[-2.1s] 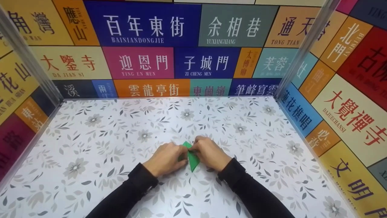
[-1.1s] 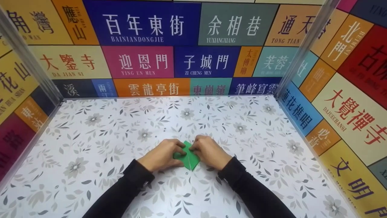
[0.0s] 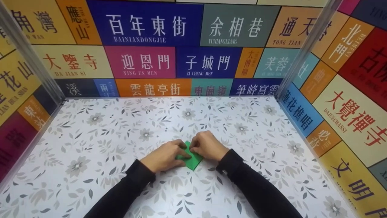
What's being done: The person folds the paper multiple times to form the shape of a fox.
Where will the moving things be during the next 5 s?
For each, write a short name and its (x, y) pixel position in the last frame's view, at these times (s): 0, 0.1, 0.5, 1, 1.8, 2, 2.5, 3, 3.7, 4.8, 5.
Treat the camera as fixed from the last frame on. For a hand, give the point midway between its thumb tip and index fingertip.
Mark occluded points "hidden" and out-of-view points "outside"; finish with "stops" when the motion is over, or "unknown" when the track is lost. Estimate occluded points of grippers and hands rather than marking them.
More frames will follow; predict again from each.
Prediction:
left hand: (192, 158) (192, 158) (191, 158) (186, 150) (188, 138) (188, 138) (188, 139) (185, 141) (181, 145) (176, 151) (175, 151)

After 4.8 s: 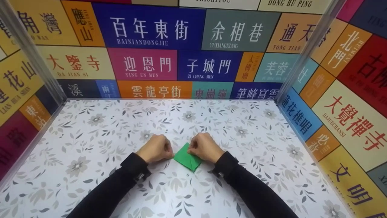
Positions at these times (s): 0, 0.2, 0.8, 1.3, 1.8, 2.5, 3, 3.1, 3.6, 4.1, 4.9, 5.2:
green origami paper: (189, 157) (189, 158) (189, 158) (189, 157) (189, 157) (189, 158) (188, 156) (188, 156) (187, 154) (183, 146) (181, 135) (182, 132)
left hand: (176, 153) (175, 153) (175, 153) (177, 152) (186, 148) (186, 149) (185, 149) (184, 148) (182, 146) (180, 140) (176, 130) (177, 127)
right hand: (192, 148) (192, 148) (192, 148) (192, 148) (193, 147) (193, 148) (194, 147) (195, 146) (196, 144) (198, 138) (202, 131) (203, 130)

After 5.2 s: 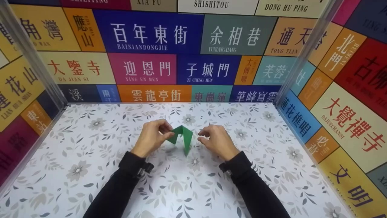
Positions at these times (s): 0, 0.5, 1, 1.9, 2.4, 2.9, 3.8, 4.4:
green origami paper: (181, 136) (182, 132) (185, 133) (186, 148) (187, 149) (187, 149) (190, 148) (187, 146)
left hand: (177, 130) (174, 126) (177, 128) (180, 143) (180, 150) (181, 151) (185, 151) (186, 152)
right hand: (202, 134) (203, 134) (205, 134) (208, 132) (207, 133) (207, 133) (203, 139) (193, 154)

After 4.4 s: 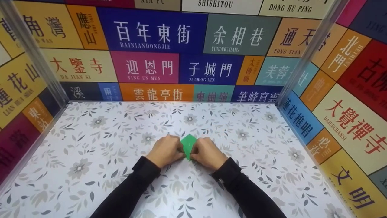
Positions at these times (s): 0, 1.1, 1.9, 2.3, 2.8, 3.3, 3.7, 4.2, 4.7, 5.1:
left hand: (187, 151) (188, 153) (188, 153) (188, 153) (189, 152) (191, 152) (191, 152) (184, 148) (176, 141) (175, 139)
right hand: (195, 154) (200, 150) (209, 140) (207, 141) (197, 149) stops

